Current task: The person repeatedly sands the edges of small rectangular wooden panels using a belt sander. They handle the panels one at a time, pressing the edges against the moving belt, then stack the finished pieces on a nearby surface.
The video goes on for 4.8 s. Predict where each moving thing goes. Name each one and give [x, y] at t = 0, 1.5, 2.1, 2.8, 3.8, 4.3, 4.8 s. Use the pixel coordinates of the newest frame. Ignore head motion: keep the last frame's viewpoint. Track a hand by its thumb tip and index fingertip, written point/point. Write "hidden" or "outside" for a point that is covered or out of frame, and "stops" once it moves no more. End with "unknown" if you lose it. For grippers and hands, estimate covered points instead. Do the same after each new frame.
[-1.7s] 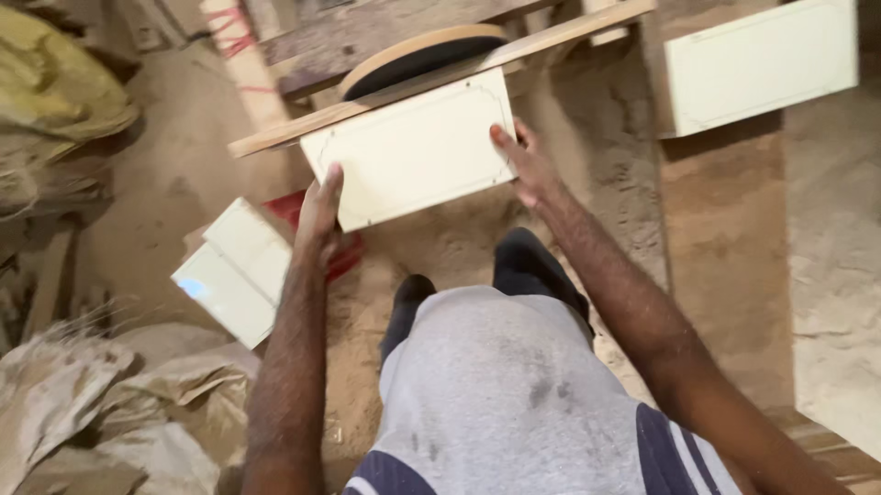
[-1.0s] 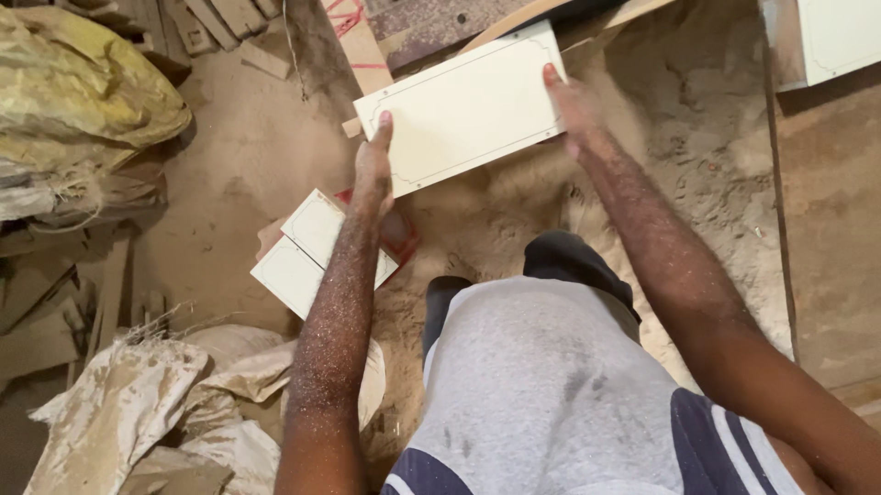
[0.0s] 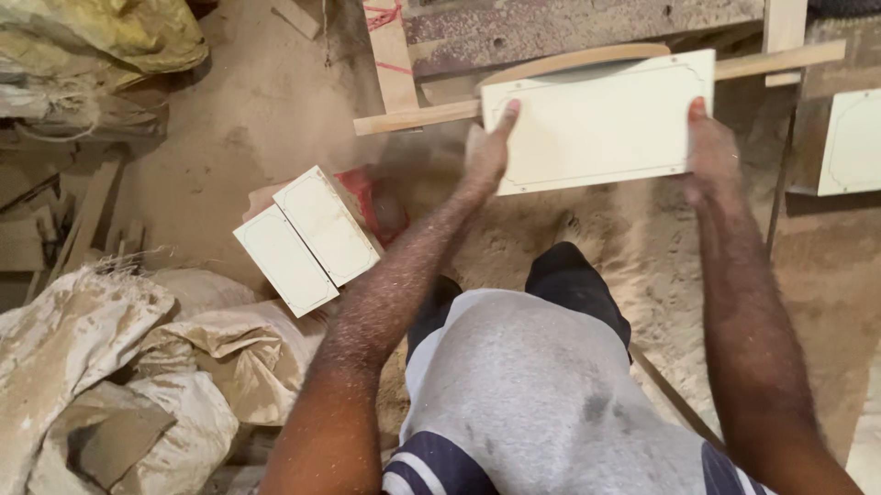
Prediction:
cream-faced wooden box: [599, 122] [634, 326] [751, 289] [758, 188] stops
cream-faced wooden box: [328, 226] [328, 226] [328, 226] [328, 226] [285, 193] [307, 211] [432, 217]
left hand: [517, 107]/[517, 123] [640, 419]/[652, 333] [435, 305]/[427, 280] [377, 313]/[358, 294] [339, 195]/[288, 207] [339, 246]/[330, 229] [410, 207]/[393, 173]
right hand: [702, 102]/[673, 115] [676, 326]/[615, 283] [711, 347]/[690, 318] [587, 241]/[580, 249] [480, 278]/[491, 276] [449, 246]/[450, 240] [470, 207]/[476, 176]

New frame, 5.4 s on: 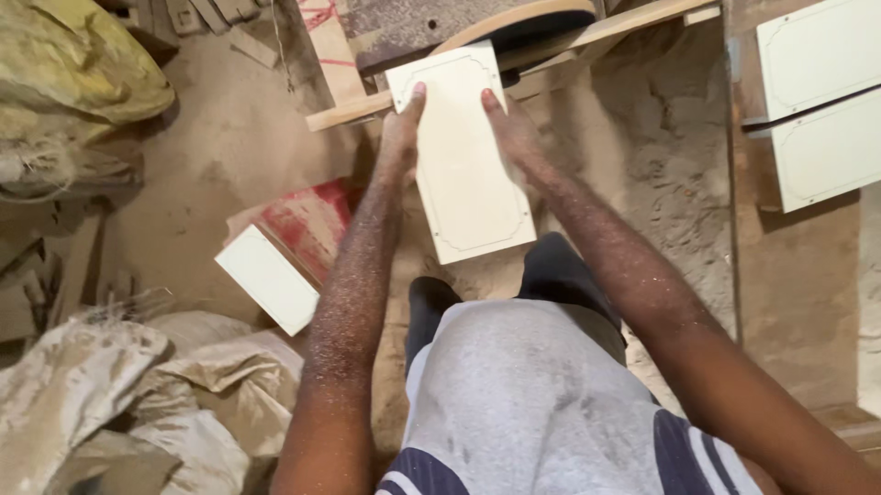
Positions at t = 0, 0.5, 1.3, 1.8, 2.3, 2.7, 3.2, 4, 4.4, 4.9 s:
cream-faced wooden box: [461, 153] [466, 148] [497, 132] [528, 125] [430, 162] [384, 118] [398, 122] [526, 114] [550, 165] [339, 130]
left hand: [420, 87]/[433, 99] [437, 84]/[443, 98] [485, 70]/[468, 100] [525, 138]/[493, 84] [354, 167]/[359, 155] [317, 122]/[341, 125] [341, 118]/[360, 124] [459, 106]/[431, 133] [476, 193]/[447, 149] [276, 131]/[301, 139]
right hand: [485, 92]/[492, 99] [498, 88]/[508, 108] [544, 80]/[548, 98] [560, 149]/[627, 56] [517, 145]/[505, 138] [470, 80]/[464, 87] [504, 87]/[495, 98] [626, 87]/[609, 100] [658, 187]/[662, 142] [435, 105]/[435, 103]

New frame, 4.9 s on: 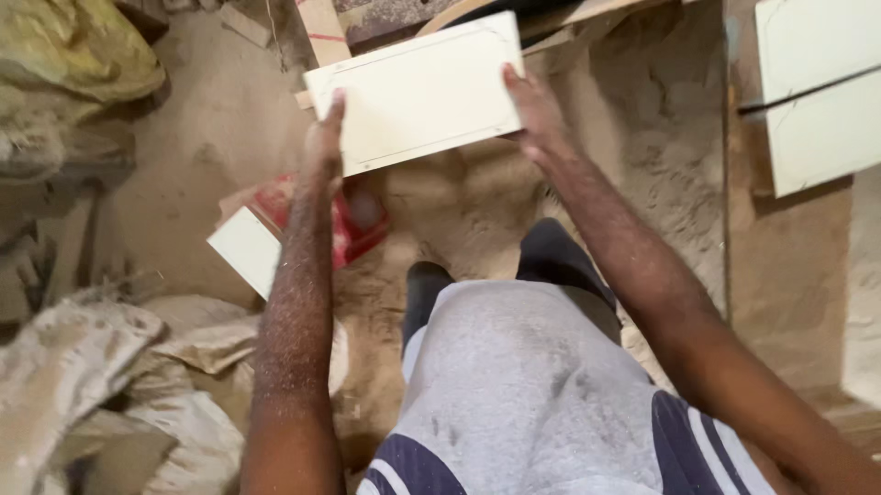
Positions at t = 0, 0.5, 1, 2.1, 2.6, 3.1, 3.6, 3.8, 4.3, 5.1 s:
cream-faced wooden box: [416, 94] [448, 93] [566, 93] [503, 135] [483, 132] [506, 140] [539, 147] [542, 144] [502, 161] [401, 108]
left hand: [339, 99]/[358, 110] [366, 93]/[385, 103] [482, 86]/[472, 113] [467, 80]/[470, 80] [439, 66]/[450, 82] [469, 71]/[469, 98] [506, 70]/[489, 103] [510, 59]/[486, 94] [513, 194]/[481, 131] [319, 110]/[343, 112]
right hand: [510, 71]/[501, 72] [543, 60]/[537, 73] [668, 63]/[641, 74] [535, 91]/[532, 86] [503, 72]/[517, 88] [529, 80]/[543, 92] [570, 81]/[569, 96] [576, 76]/[576, 94] [541, 201]/[563, 130] [487, 76]/[474, 86]

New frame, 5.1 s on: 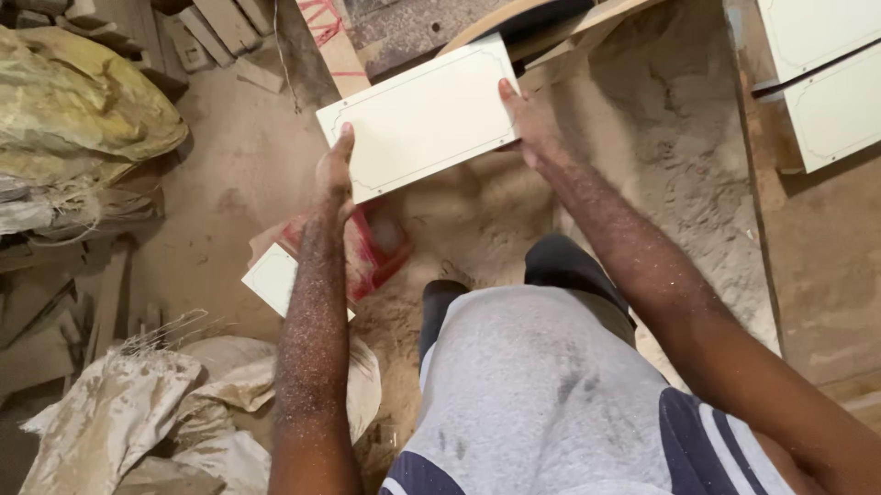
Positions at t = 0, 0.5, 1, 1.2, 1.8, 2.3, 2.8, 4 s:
cream-faced wooden box: [421, 120] [463, 114] [532, 111] [558, 109] [620, 105] [489, 135] [398, 120] [637, 109]
left hand: [344, 128]/[366, 128] [390, 115]/[402, 126] [457, 111]/[462, 129] [480, 105]/[474, 127] [532, 109]/[508, 108] [413, 130]/[406, 124] [328, 124]/[350, 131] [553, 104]/[539, 119]
right hand: [503, 83]/[490, 93] [556, 77]/[537, 91] [628, 74]/[606, 90] [655, 74]/[632, 87] [717, 83]/[686, 81] [582, 121]/[574, 105] [484, 82]/[474, 98] [736, 92]/[702, 95]

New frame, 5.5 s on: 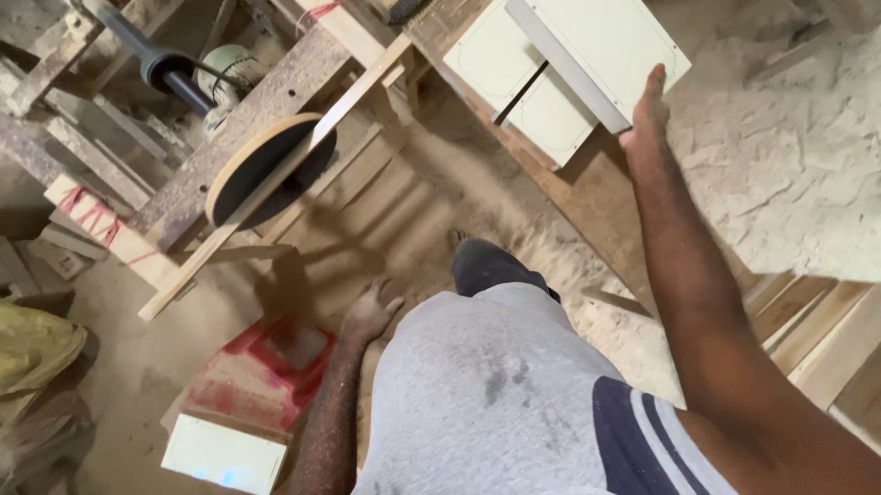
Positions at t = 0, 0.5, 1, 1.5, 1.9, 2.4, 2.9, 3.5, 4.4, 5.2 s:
cream-faced wooden box: [603, 52] [573, 15] stops
cream-faced wooden box: [224, 454] [224, 454] [224, 454] [142, 431] [123, 421] [204, 310] [160, 245] [159, 241] [248, 196] [142, 183]
left hand: [401, 299]/[385, 277] [347, 386]/[329, 387] [258, 349]/[218, 379] [252, 354]/[215, 391] [259, 361]/[234, 359] [277, 277]/[253, 249] [225, 196]/[250, 195] [217, 182]/[242, 188] [271, 144]/[283, 166] [291, 209]/[244, 170]
right hand: [664, 58]/[637, 74] [652, 106]/[629, 119] [437, 284]/[449, 278] [421, 296]/[431, 287] [359, 286]/[361, 281] [354, 233]/[347, 202] [282, 172]/[300, 165] [253, 161]/[297, 157] [307, 128]/[340, 134] [316, 198]/[296, 145]

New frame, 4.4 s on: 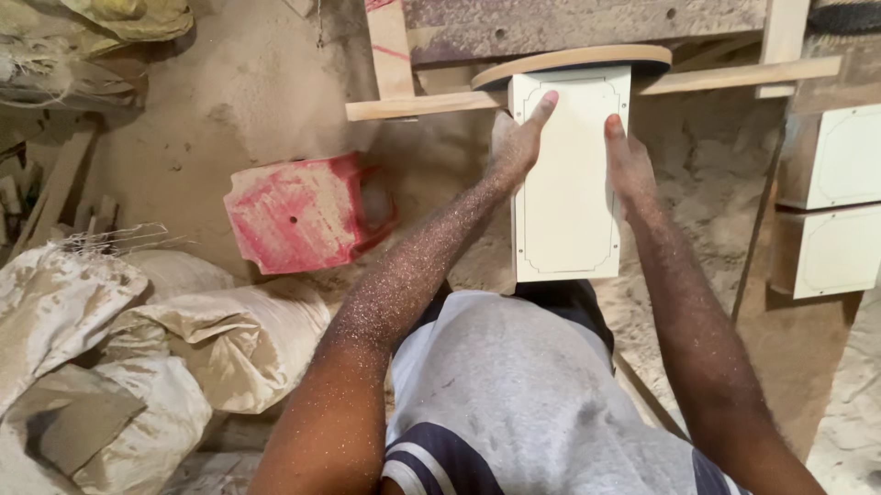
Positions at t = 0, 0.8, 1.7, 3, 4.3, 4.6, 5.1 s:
cream-faced wooden box: [569, 175] [644, 179] [456, 119] [698, 101] [493, 151] [492, 147] [507, 140]
left hand: [552, 95]/[515, 109] [571, 204]/[559, 130] [373, 98]/[395, 107] [597, 85]/[559, 116] [468, 73]/[461, 85] [483, 73]/[478, 84] [504, 58]/[480, 88]
right hand: [614, 116]/[603, 127] [610, 216]/[631, 147] [554, 77]/[534, 91] [763, 96]/[742, 108] [526, 84]/[528, 105] [540, 92]/[545, 110] [562, 83]/[565, 98]

